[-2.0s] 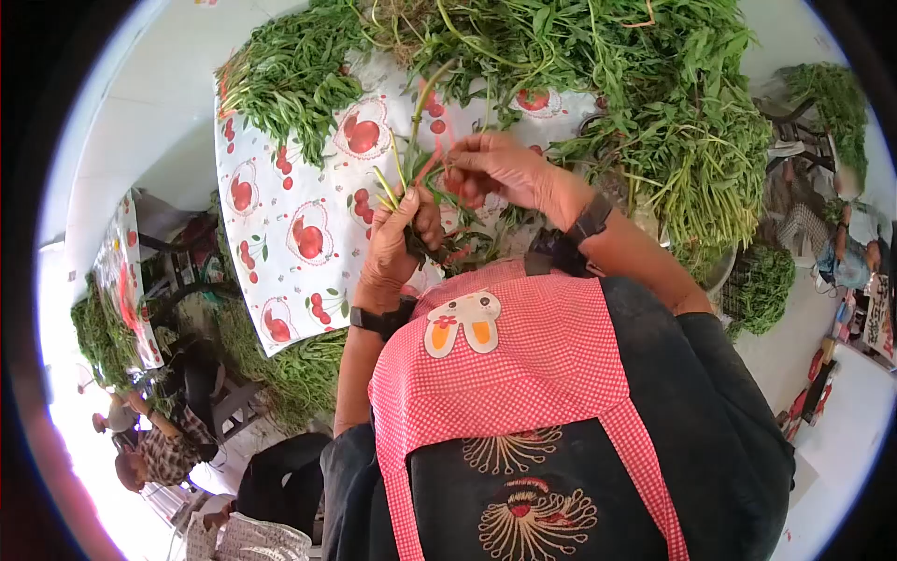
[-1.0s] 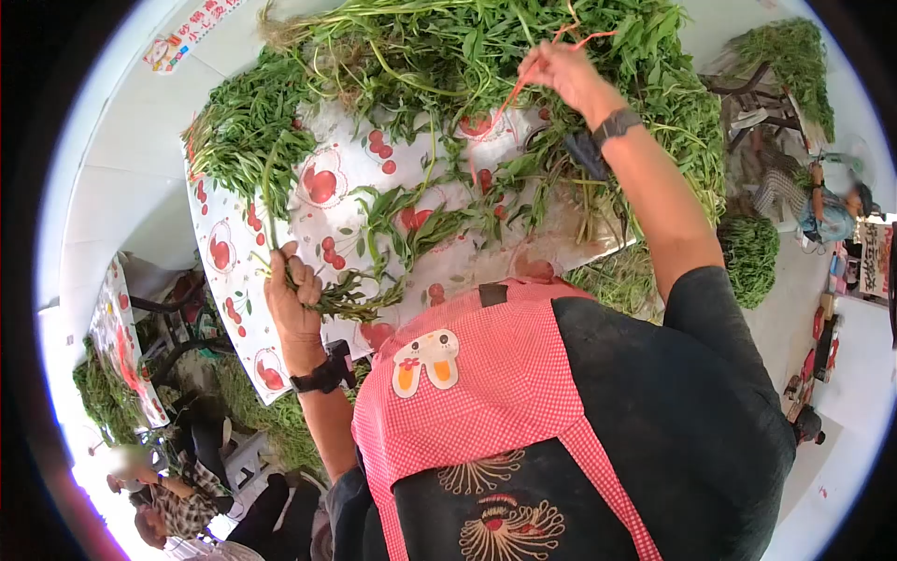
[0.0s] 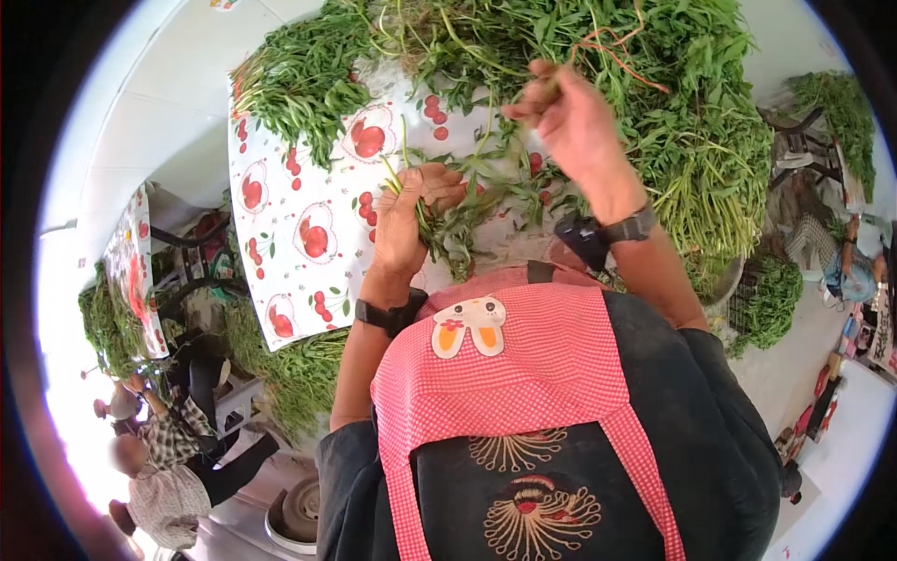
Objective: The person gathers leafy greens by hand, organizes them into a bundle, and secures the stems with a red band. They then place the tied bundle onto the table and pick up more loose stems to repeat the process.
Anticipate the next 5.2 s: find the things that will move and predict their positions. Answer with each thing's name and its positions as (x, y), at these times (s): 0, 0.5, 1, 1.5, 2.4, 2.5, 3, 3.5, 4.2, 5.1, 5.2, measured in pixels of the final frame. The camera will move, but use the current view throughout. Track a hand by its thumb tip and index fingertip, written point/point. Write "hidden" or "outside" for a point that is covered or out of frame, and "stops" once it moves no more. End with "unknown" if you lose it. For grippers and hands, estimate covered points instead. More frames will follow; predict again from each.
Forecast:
bundle of leafy green stems: (435, 222) (456, 211) (444, 219) (459, 199) (467, 180) (468, 179) (483, 171) (485, 164) (407, 165) (384, 261) (392, 258)
loose leafy sprig: hidden hidden hidden (418, 181) (418, 181) (418, 181) (418, 181) (418, 181) (418, 181) (455, 177) (431, 145)
left hand: (413, 165)/(441, 164) (461, 174)/(482, 193) (420, 159)/(454, 175) (449, 175)/(472, 180) (456, 156)/(450, 114) (460, 160)/(451, 115) (481, 156)/(484, 139) (483, 157)/(490, 136) (318, 107)/(340, 105) (314, 213)/(326, 209) (318, 214)/(331, 213)
right hand: (563, 64)/(529, 72) (462, 142)/(453, 168) (496, 127)/(482, 142) (459, 155)/(459, 166) (453, 159)/(459, 160) (455, 157)/(461, 158) (465, 135)/(462, 139) (469, 130)/(459, 117) (447, 211)/(431, 188) (488, 163)/(488, 145) (484, 145)/(491, 133)

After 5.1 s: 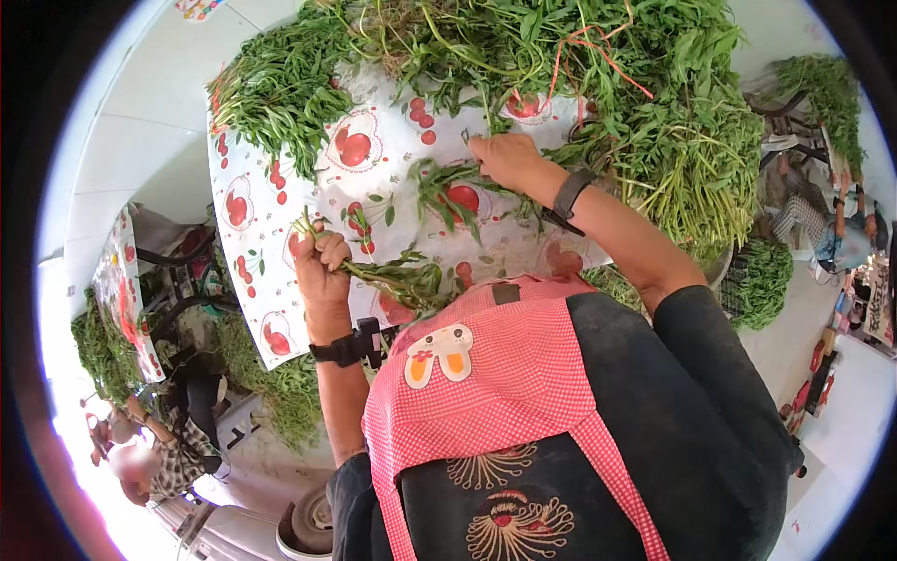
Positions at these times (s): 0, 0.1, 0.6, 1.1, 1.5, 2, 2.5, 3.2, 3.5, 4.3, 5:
bundle of leafy green stems: (378, 273) (386, 269) (393, 266) (396, 263) (400, 268) (408, 251) (442, 247) (451, 257) (454, 256) (452, 232) (456, 215)
loose leafy sprig: (446, 182) (420, 152) (515, 30) hidden hidden hidden hidden hidden hidden hidden hidden
handful of loose green stalks: hidden hidden hidden hidden (640, 191) (640, 191) (640, 191) (640, 191) (604, 178) (585, 150) (509, 193)
left hand: (304, 229)/(316, 225) (307, 229)/(321, 227) (323, 224)/(337, 228) (322, 221)/(337, 226) (322, 225)/(336, 231) (326, 198)/(341, 207) (373, 176)/(389, 190) (386, 189)/(403, 203) (396, 187)/(411, 201) (418, 173)/(436, 183) (446, 166)/(466, 172)
right hand: (478, 166)/(478, 148) (475, 149)/(481, 136) outside outside (668, 84)/(657, 80) (618, 238)/(614, 232) (673, 206)/(662, 185) (690, 154)/(690, 144) (610, 179)/(601, 167) (561, 163)/(570, 163) (486, 200)/(501, 176)

